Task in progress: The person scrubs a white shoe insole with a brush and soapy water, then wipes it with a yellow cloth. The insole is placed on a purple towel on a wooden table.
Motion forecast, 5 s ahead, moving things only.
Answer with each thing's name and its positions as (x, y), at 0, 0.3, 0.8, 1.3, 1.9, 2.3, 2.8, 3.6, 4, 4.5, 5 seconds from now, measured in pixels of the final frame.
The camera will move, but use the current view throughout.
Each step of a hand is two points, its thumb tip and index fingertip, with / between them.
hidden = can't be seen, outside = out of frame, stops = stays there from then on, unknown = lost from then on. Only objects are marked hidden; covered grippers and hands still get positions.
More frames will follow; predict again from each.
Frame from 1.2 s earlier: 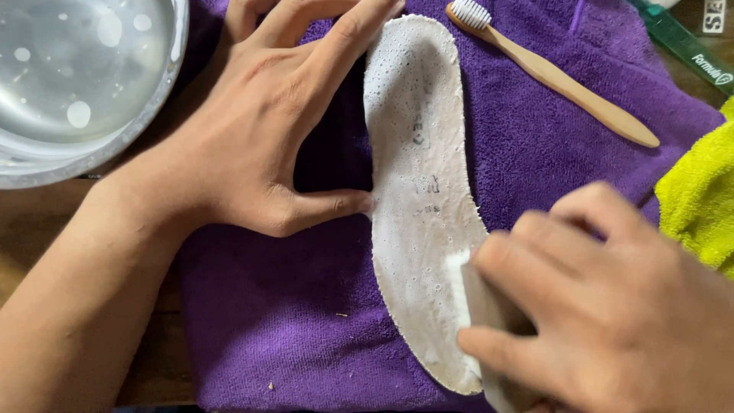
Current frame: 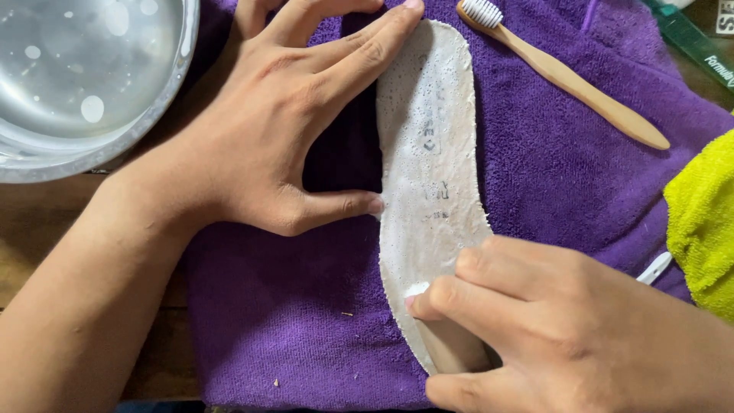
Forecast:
wooden scrub brush with white bristles: (450, 342) (439, 313) (425, 304) (470, 151) (565, 215) (666, 243) stops
yellow cloth: (704, 224) (704, 224) (704, 224) (704, 224) (704, 224) outside outside outside outside outside outside
left hand: (392, 210)/(416, 8) (388, 210)/(413, 12) (380, 212)/(416, 19) (397, 213)/(420, 6) (387, 216)/outside (387, 215)/outside (394, 214)/outside (394, 216)/(420, 1) (391, 213)/outside (390, 215)/(431, 21) (380, 212)/(435, 29)
right hand: (444, 369)/(440, 386) (431, 373)/(404, 334) (428, 376)/(391, 324) (441, 236)/(449, 149) (601, 325)/(553, 188) outside outside (479, 34)/(440, 29) (479, 40)/(449, 34) (472, 33)/(457, 48) (488, 81)/(471, 96)

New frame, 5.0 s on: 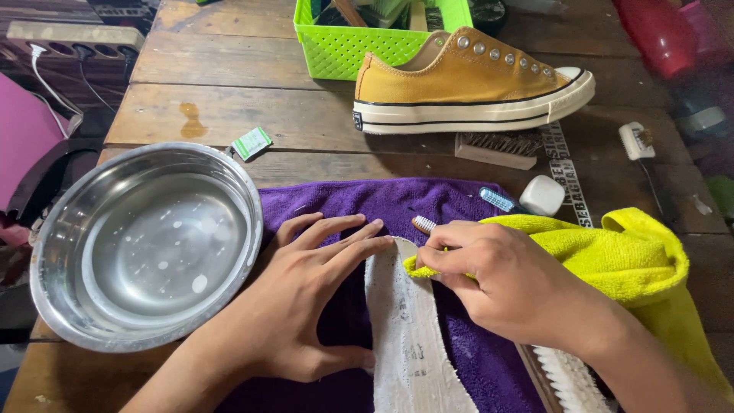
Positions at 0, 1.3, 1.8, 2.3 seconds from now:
yellow cloth: (608, 262) (613, 282) (619, 278) (609, 277)
left hand: (370, 367)/(396, 247) (373, 370)/(393, 244) (377, 372)/(398, 248) (384, 373)/(395, 249)
right hand: (437, 269)/(428, 277) (447, 316)/(446, 325) (451, 286)/(437, 289) (443, 268)/(422, 270)

